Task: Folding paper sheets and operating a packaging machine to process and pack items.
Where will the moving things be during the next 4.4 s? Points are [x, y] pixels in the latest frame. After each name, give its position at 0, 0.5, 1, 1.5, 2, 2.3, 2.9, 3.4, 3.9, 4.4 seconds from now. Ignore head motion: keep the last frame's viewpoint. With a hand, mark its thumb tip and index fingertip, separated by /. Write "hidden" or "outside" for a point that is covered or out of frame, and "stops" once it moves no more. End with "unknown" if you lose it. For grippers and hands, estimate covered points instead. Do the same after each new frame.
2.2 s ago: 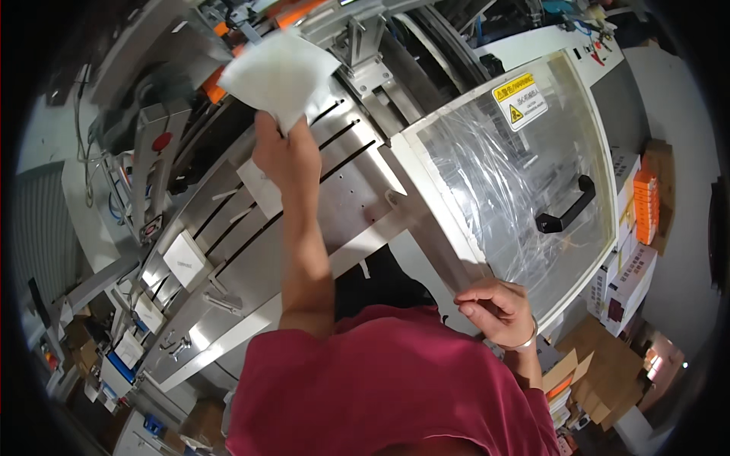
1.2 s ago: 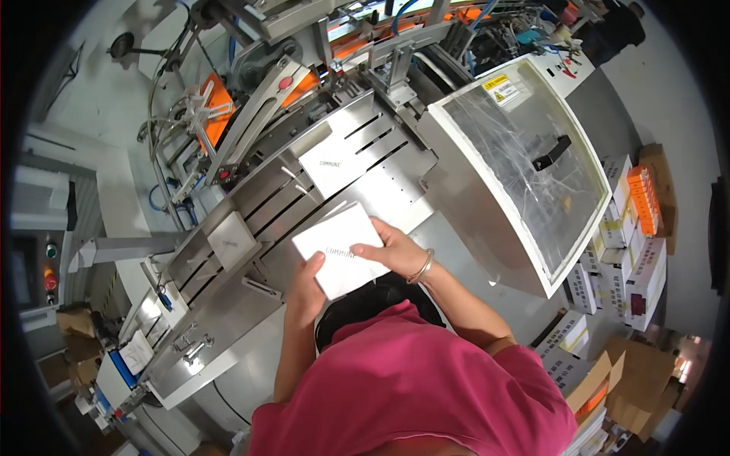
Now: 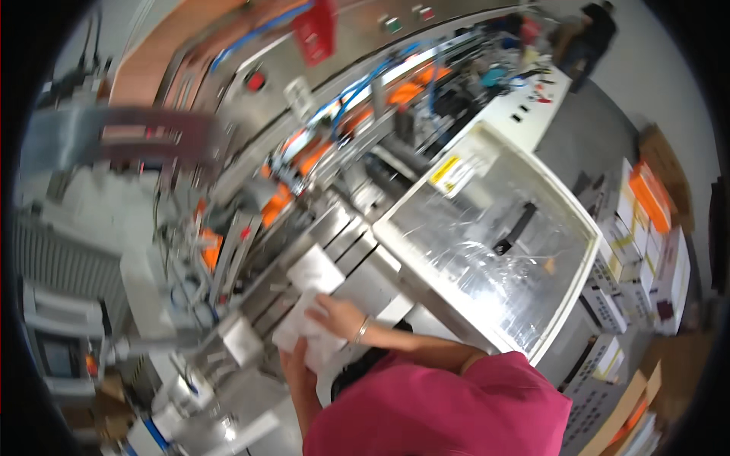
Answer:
stack of white folded paper sheets: [308, 329] [321, 351] [330, 368] [328, 378] [333, 385] [331, 384] [321, 367] [312, 380] [292, 402] [269, 438]
left hand: [303, 339]/[293, 323] [304, 355]/[304, 336] [311, 368]/[306, 352] [314, 380]/[318, 364] [324, 388]/[325, 368] [322, 386]/[325, 369] [312, 372]/[312, 361] [304, 387]/[300, 376] [285, 409]/[283, 398] [259, 445]/[259, 430]
right hand: [310, 311]/[318, 302] [317, 332]/[321, 319] [331, 356]/[335, 340] [330, 365]/[336, 348] [332, 371]/[341, 357] [332, 369]/[340, 359] [317, 358]/[316, 347] [299, 339]/[298, 330] [282, 396]/[279, 389] [261, 430]/[269, 422]

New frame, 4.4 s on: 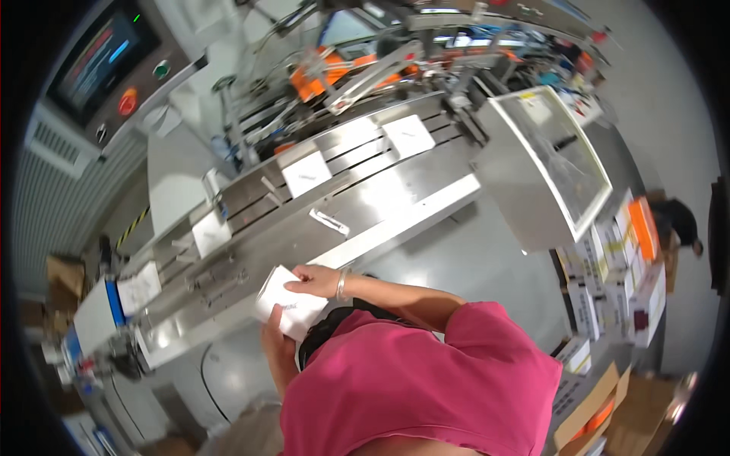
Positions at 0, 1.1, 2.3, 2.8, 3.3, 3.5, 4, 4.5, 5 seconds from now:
stack of white folded paper sheets: [290, 303] [290, 293] [423, 210] [424, 209] [428, 205] [421, 206] [367, 245] [265, 303] [239, 318]
red emergency stop knob: [128, 103] [128, 103] [128, 103] [128, 103] [128, 103] [128, 103] [128, 103] [128, 103] [142, 87]
left hand: [277, 308]/[277, 294] [280, 293]/[281, 282] [414, 212]/[415, 207] [415, 207]/[414, 203] [419, 203]/[417, 200] [415, 208]/[406, 210] [358, 255]/[350, 242] [260, 313]/[255, 301] [234, 327]/[230, 314]
right hand: [288, 287]/[295, 284] [297, 285]/[299, 278] [522, 159]/[524, 160] [517, 160]/[521, 164] [516, 160]/[518, 159] [510, 154]/[511, 152] [378, 151]/[375, 135] [178, 162]/[177, 135] [144, 91]/[160, 81]

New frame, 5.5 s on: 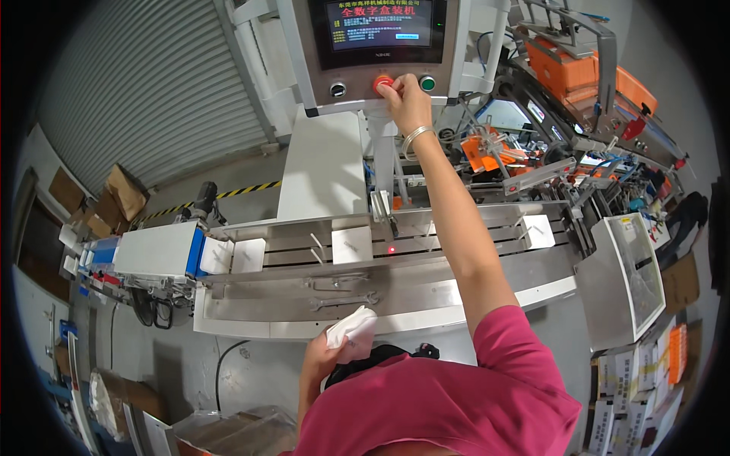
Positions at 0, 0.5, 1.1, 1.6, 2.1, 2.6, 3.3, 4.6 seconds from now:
stack of white folded paper sheets: [352, 333] [360, 343] [354, 351] [355, 344] [357, 338] [360, 336] [364, 336] [436, 358]
left hand: [346, 338]/[342, 328] [355, 349]/[350, 338] [348, 356]/[343, 348] [349, 348]/[343, 338] [350, 344]/[345, 333] [353, 339]/[351, 329] [356, 338]/[353, 330] [428, 358]/[428, 345]
right hand: [380, 86]/[396, 90] [369, 112]/[395, 107] [367, 88]/[393, 81] [372, 84]/[398, 86] [407, 94]/[424, 105] [417, 83]/[458, 92] [414, 88]/[452, 97] [477, 286]/[479, 272]

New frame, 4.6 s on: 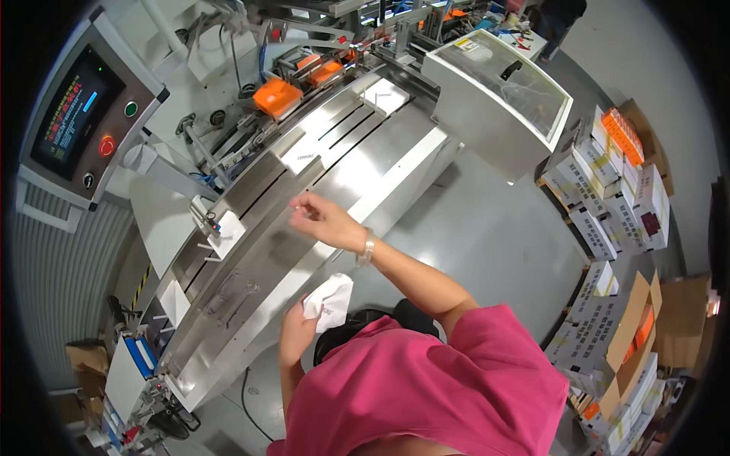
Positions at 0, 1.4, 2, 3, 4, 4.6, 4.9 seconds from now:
stack of white folded paper sheets: [330, 302] [600, 176] [597, 134] [562, 71] [572, 58] [569, 51] [568, 41]
left hand: [320, 307]/[315, 295] [596, 172]/[598, 170] [598, 126]/[598, 122] [563, 64]/[561, 62] [571, 53]/[571, 52] [569, 47]/[568, 45] [569, 43]/[566, 41]
right hand: [295, 221]/[296, 204] [604, 176]/[597, 177] [599, 129]/[595, 131] [562, 67]/[557, 70] [570, 52]/[567, 55] [565, 47]/[563, 51] [560, 43]/[559, 47]

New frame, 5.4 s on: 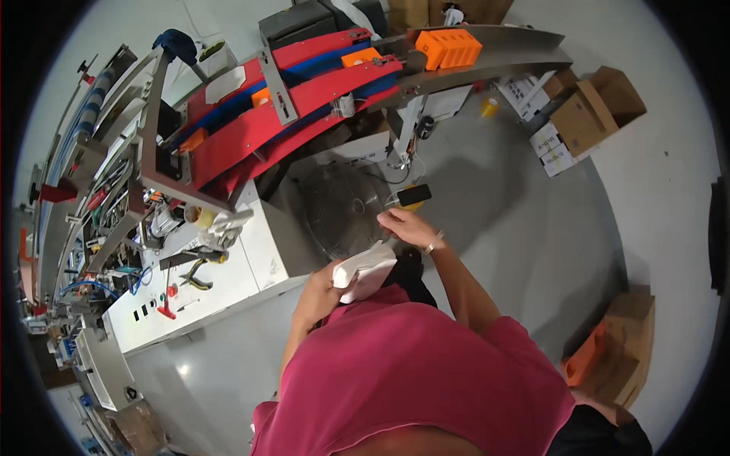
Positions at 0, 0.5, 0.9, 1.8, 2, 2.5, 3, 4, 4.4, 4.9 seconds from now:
stack of white folded paper sheets: [365, 271] [399, 190] [391, 185] [389, 177] [387, 174] [390, 163] [397, 171] [344, 336] [329, 394] [292, 416]
orange carton with open flaps: hidden hidden hidden [432, 48] [432, 48] [451, 51] [469, 31] [289, 183] [246, 326] [247, 421]
left hand: [351, 281]/[354, 265] [393, 200]/[387, 189] [389, 191]/[380, 186] [386, 181]/[375, 180] [384, 177]/[373, 178] [386, 166]/[377, 163] [393, 173]/[383, 173] [345, 349]/[334, 344] [332, 410]/[313, 401] [298, 427]/[283, 424]
right hand: [380, 218]/[380, 225] [399, 143]/[398, 150] [370, 60]/[372, 61] [354, 66]/[363, 55] [374, 53]/[378, 48] [449, 61]/[458, 56] [477, 45]/[488, 41] [332, 149]/[324, 160] [252, 280]/[254, 284] [254, 376]/[242, 375]

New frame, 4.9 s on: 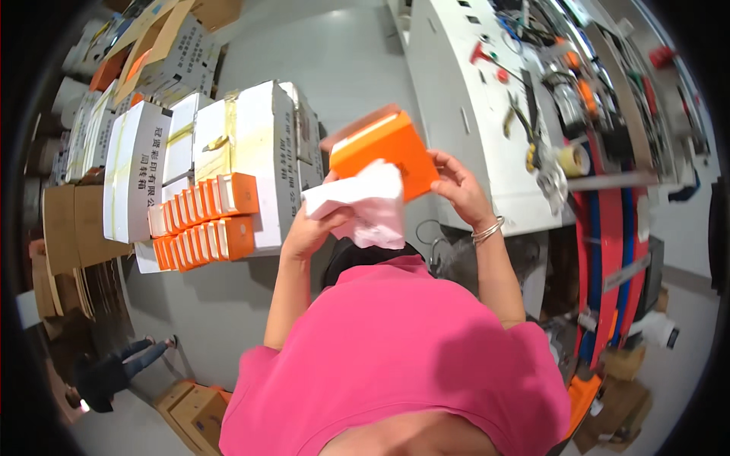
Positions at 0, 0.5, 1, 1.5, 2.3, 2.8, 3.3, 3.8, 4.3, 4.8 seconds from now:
stack of white folded paper sheets: [363, 205] [308, 65] [309, 1] [264, 18] [254, 59] [238, 110] [228, 30] outside outside outside
orange carton with open flaps: [382, 150] [301, 30] outside outside [213, 34] [205, 89] [215, 55] hidden hidden hidden
left hand: [347, 212]/[345, 181] [298, 68]/[304, 53] [299, 8]/outside [259, 25]/[257, 16] [244, 63]/[244, 69] [231, 113]/[229, 120] [222, 31]/[221, 36] outside outside outside
right hand: [435, 181]/[428, 153] [346, 56]/[342, 48] outside outside [245, 28]/[237, 34] [266, 36]/[252, 39] outside outside outside outside

